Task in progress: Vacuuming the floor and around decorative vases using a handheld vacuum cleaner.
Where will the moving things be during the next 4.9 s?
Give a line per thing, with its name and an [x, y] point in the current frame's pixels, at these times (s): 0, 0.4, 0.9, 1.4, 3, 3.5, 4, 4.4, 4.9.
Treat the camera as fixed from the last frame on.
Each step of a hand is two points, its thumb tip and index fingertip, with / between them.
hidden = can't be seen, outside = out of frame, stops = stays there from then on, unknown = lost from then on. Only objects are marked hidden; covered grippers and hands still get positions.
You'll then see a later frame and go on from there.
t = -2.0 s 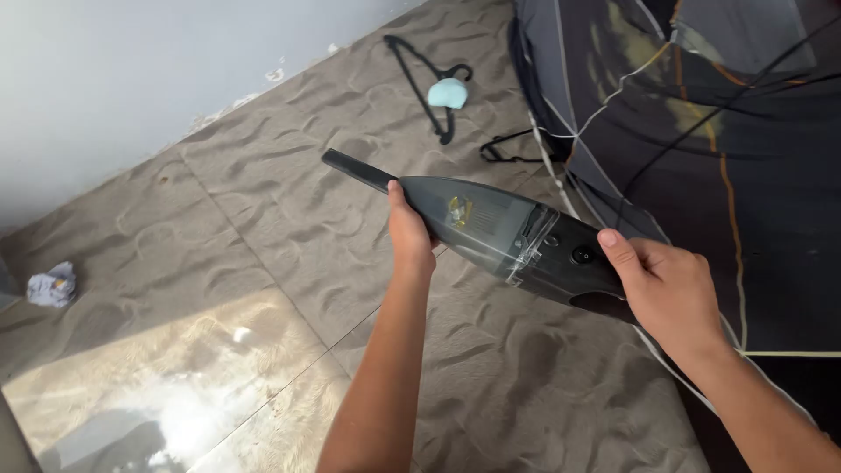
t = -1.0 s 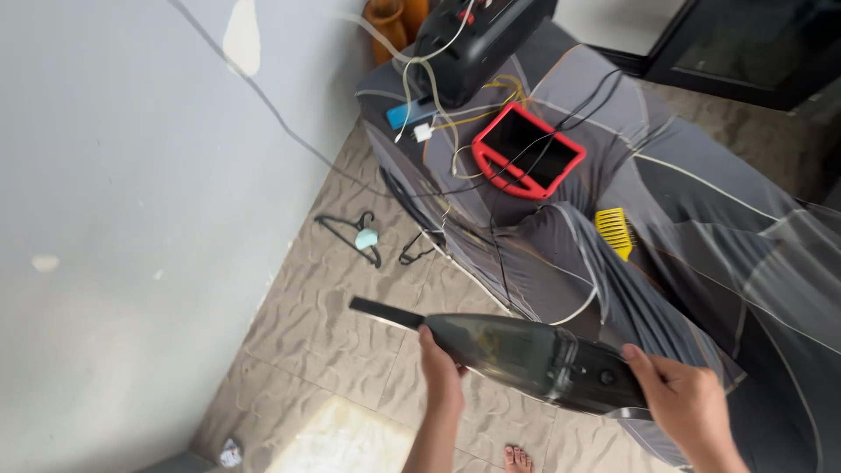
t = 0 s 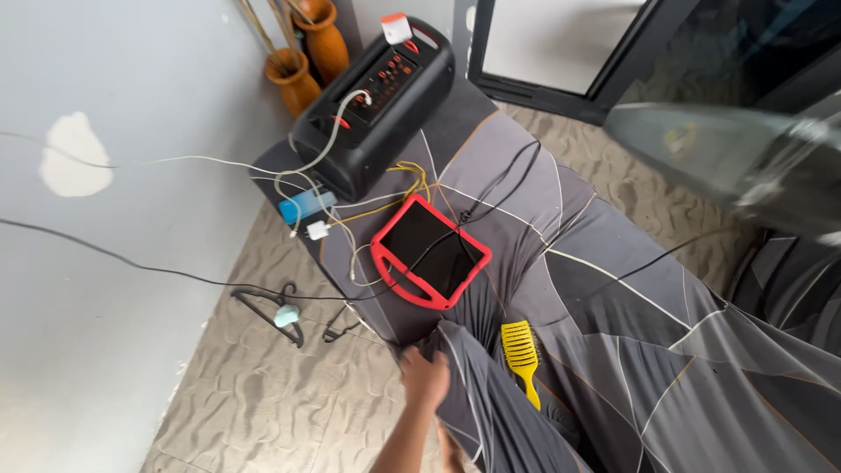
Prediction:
black handheld vacuum cleaner: [749, 164] [553, 253] [424, 423] stops
gray patterned sofa: [591, 315] [591, 315] [591, 315] [558, 380] [506, 413] outside outside outside outside
left hand: [442, 351]/[417, 345] [481, 378]/[428, 339] [481, 368]/[433, 325] [446, 359]/[396, 312] outside outside outside outside outside
right hand: [804, 195]/[787, 231] [620, 292]/[607, 313] [621, 341]/[643, 339] outside outside outside outside outside outside

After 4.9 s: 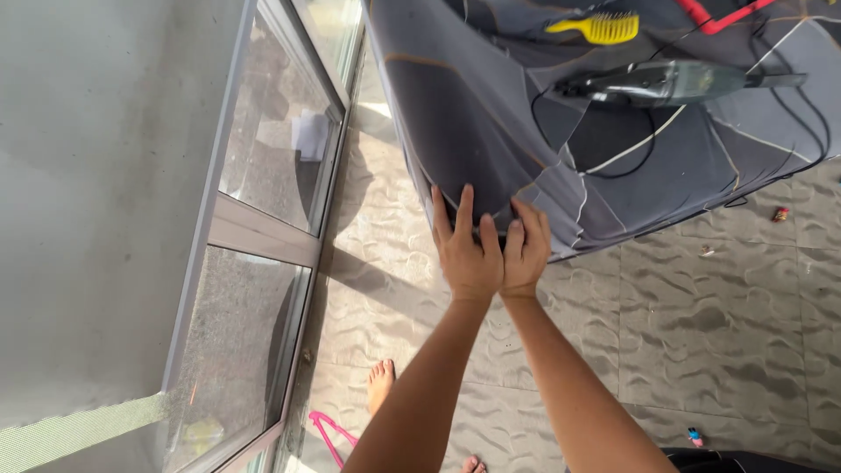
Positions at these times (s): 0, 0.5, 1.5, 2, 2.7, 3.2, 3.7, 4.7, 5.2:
gray patterned sofa: [605, 118] [658, 150] [698, 127] [695, 95] [688, 78] [695, 102] [720, 77] [517, 99] [517, 99]
left hand: [488, 218]/[469, 186] [488, 203]/[475, 175] [476, 230]/[468, 201] [466, 219]/[434, 210] [478, 230]/[462, 249] [460, 183]/[429, 179] [443, 193]/[407, 190] [717, 152]/[683, 135] outside
right hand: [518, 222]/[512, 203] [513, 204]/[510, 175] [509, 235]/[506, 200] [501, 227]/[498, 194] [520, 238]/[515, 202] [497, 191]/[493, 160] [545, 220]/[538, 190] outside outside

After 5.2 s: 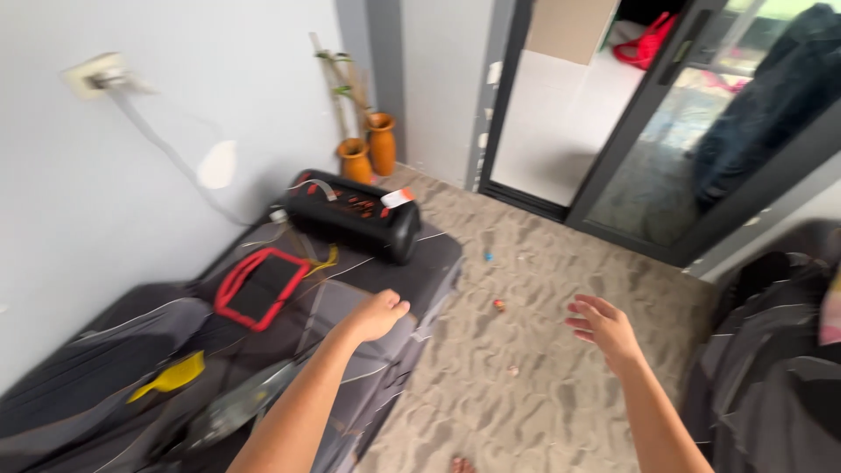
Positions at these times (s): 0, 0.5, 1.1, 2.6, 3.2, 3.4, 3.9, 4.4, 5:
left hand: [406, 305]/[394, 304] [474, 199]/[461, 201] [485, 123]/[477, 131] [490, 56]/[483, 70] [541, 133]/[536, 142] [551, 161]/[547, 169] [588, 191]/[583, 198] [613, 268]/[606, 270] [573, 336]/[567, 325]
right hand: [585, 304]/[578, 297] [588, 174]/[580, 176] [556, 107]/[551, 113] [545, 52]/[538, 60] [624, 138]/[618, 145] [652, 166]/[647, 173] [685, 231]/[680, 236] [698, 329]/[690, 331] [596, 389]/[604, 403]

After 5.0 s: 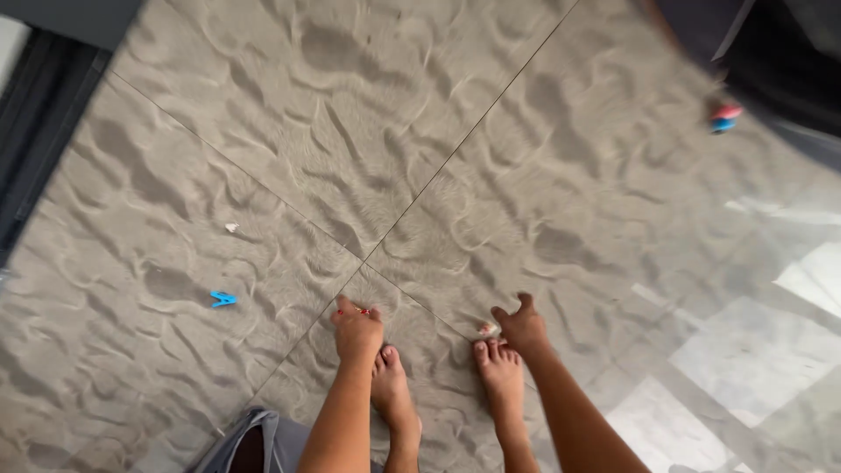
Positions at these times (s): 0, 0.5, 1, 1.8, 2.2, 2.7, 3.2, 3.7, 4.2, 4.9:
blue clothespin: [222, 300] [222, 300] [222, 300] [226, 274] outside hidden hidden hidden hidden hidden
red-orange candy wrapper: [364, 311] hidden hidden hidden hidden hidden outside outside hidden hidden
white and orange scrap: [486, 328] [497, 312] [566, 282] [406, 353] [276, 412] hidden hidden hidden hidden hidden
left hand: [381, 307]/[348, 297] [379, 286]/[370, 281] [292, 213]/[259, 217] [280, 268]/[263, 277] [225, 437]/[263, 428] outside outside unknown
right hand: [496, 308]/[516, 293] [504, 307]/[506, 302] [559, 275]/[562, 267] [453, 273]/[448, 270] [279, 402]/[274, 389] outside outside unknown

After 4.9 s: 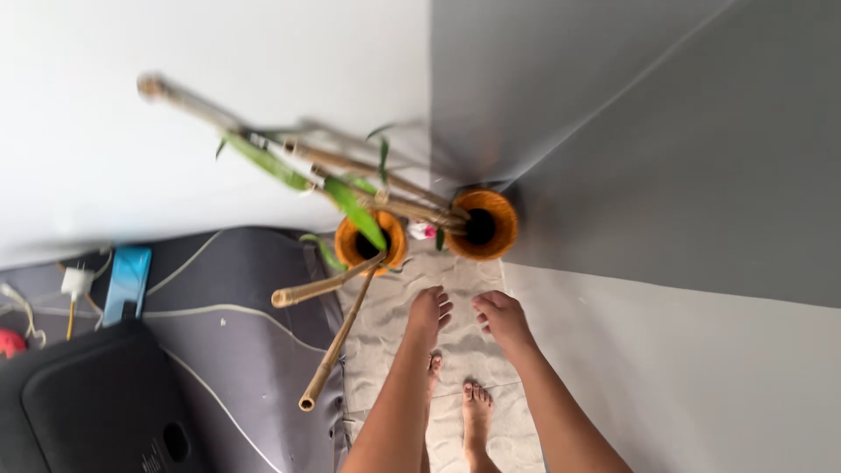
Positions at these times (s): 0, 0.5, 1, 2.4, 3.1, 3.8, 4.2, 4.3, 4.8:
pink and white wrapper: [422, 230] [422, 230] hidden [452, 232] [455, 238] hidden hidden hidden hidden
orange vase with bamboo stalks: [371, 242] [371, 242] [371, 242] [365, 229] [350, 236] [332, 228] stops
orange vase with bamboo stalks: [481, 225] [481, 225] [481, 225] [481, 225] [462, 220] [440, 219] stops
left hand: [436, 291]/[441, 288] [393, 290]/[394, 284] [397, 277]/[396, 269] [375, 248]/[376, 250] [341, 251]/[346, 253] [273, 317]/[261, 314] [220, 403]/[208, 398] [222, 402]/[207, 397] outside
right hand: [477, 306]/[472, 306] [408, 270]/[413, 257] [390, 254]/[392, 250] [457, 229]/[456, 222] [471, 233]/[486, 225] [271, 326]/[266, 319] [192, 363]/[186, 351] [188, 365]/[181, 354] [172, 378]/[165, 360]

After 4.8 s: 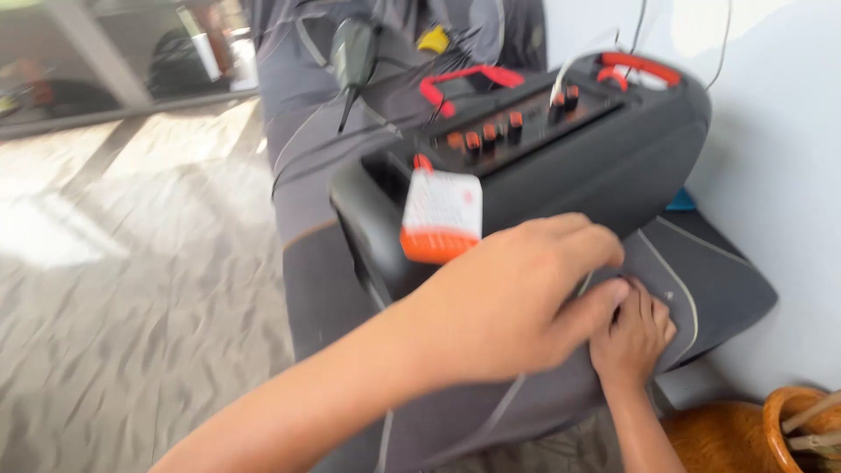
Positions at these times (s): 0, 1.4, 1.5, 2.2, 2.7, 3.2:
black handheld vacuum cleaner: hidden outside outside [367, 28] outside outside
left hand: [622, 314]/[611, 292] outside/[309, 6] outside/[319, 6] [353, 46]/[393, 55] outside outside
right hand: [595, 307]/[614, 289] outside/[409, 4] outside [363, 48]/[364, 62] [339, 18]/[344, 48] outside

